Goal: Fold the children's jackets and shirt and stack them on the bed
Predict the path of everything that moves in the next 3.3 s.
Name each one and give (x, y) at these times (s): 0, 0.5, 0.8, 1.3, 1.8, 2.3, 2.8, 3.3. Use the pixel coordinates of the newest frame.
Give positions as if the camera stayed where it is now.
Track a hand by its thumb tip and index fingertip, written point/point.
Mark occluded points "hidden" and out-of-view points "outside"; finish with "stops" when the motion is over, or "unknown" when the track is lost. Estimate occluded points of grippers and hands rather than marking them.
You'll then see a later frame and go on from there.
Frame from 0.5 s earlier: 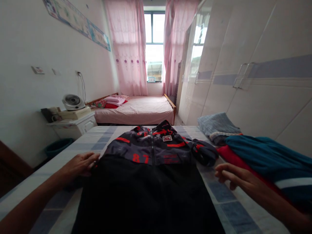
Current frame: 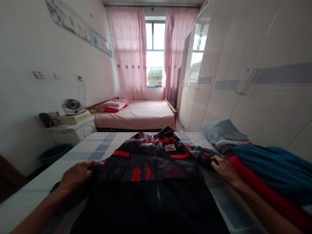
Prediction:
black jacket with red print: (155, 185) (157, 184) (156, 184) (157, 181) (157, 181) (157, 181) (158, 179) (159, 177)
right hand: (213, 159)/(212, 157) (196, 141)/(195, 136) (180, 141)/(182, 139) (174, 132)/(175, 126) (168, 161)/(167, 153) outside/(214, 207) outside/(223, 215) (252, 227)/(233, 206)

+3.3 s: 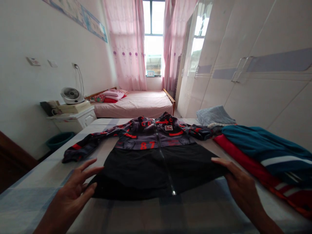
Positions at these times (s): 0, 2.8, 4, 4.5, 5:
black jacket with red print: (158, 156) (161, 157) (165, 156) (167, 156) (172, 160)
left hand: (96, 183)/(101, 170) (142, 166)/(145, 163) (116, 144)/(117, 140) (122, 139)/(124, 134) (128, 142)/(134, 138)
right hand: (224, 172)/(213, 162) (167, 142)/(166, 138) (153, 110)/(152, 111) (161, 97)/(160, 98) (166, 105)/(167, 107)

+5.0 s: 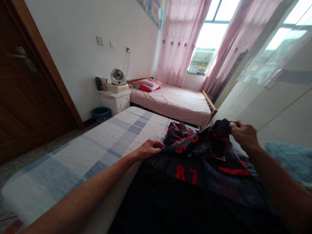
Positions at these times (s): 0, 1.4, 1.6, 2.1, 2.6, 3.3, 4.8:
black jacket with red print: (197, 187) (189, 168) (190, 168) (192, 169) (193, 171) (193, 170) (189, 169)
left hand: (162, 153)/(168, 150) (159, 149)/(164, 146) (159, 150)/(162, 149) (163, 155)/(165, 151) (162, 152)/(163, 153) (162, 152)/(160, 153) (158, 146)/(156, 150)
right hand: (231, 122)/(230, 125) (173, 155)/(167, 151) (172, 154)/(167, 152) (173, 153)/(169, 151) (174, 152)/(171, 144) (171, 155)/(166, 151) (170, 157)/(162, 151)

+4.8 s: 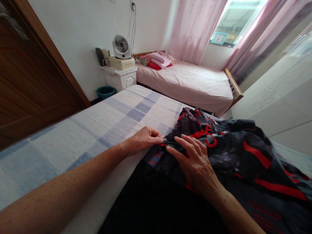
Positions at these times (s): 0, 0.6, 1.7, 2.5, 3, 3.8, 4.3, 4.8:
black jacket with red print: (210, 183) (211, 185) (213, 184) (220, 193) (208, 201) (227, 222) (217, 191) (241, 218)
left hand: (164, 141)/(160, 146) (165, 142)/(162, 147) (167, 146)/(166, 150) (162, 144)/(165, 148) (159, 142)/(161, 143) (156, 137)/(163, 136) (210, 233)/(230, 217) (197, 182)/(198, 163)
right hand: (180, 157)/(168, 149) (178, 151)/(173, 147) (186, 148)/(179, 146) (284, 151)/(291, 144) unknown

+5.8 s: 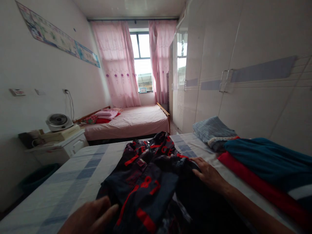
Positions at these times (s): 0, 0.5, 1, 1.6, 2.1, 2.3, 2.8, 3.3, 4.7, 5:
black jacket with red print: (158, 189) (159, 178) (159, 176) (156, 196) (158, 207) (157, 207) (155, 190) (152, 172) (157, 200) (152, 215)
left hand: (118, 208)/(109, 222) (169, 142)/(167, 140) (172, 138)/(170, 135) (132, 203)/(134, 183) (145, 220)/(149, 210) (151, 227)/(151, 215) (139, 161)/(141, 159) (132, 140)/(132, 141) unknown
right hand: (195, 169)/(189, 160) (190, 163)/(184, 159) (195, 161)/(190, 155) (190, 182)/(184, 178) (181, 222)/(172, 209) (190, 203)/(183, 195) (178, 151)/(176, 145) (165, 135)/(167, 137) (174, 167)/(171, 163) (196, 183)/(191, 181)

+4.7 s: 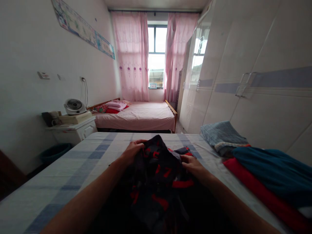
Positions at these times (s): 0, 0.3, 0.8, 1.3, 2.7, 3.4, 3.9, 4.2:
black jacket with red print: (158, 189) (155, 200) (155, 209) (152, 202) (156, 207) (157, 198) stops
right hand: (178, 162)/(175, 158) (199, 180)/(194, 178) (187, 206)/(189, 221) (186, 167)/(182, 164) outside (194, 163)/(194, 157) (183, 168)/(183, 159) (182, 167)/(182, 158)

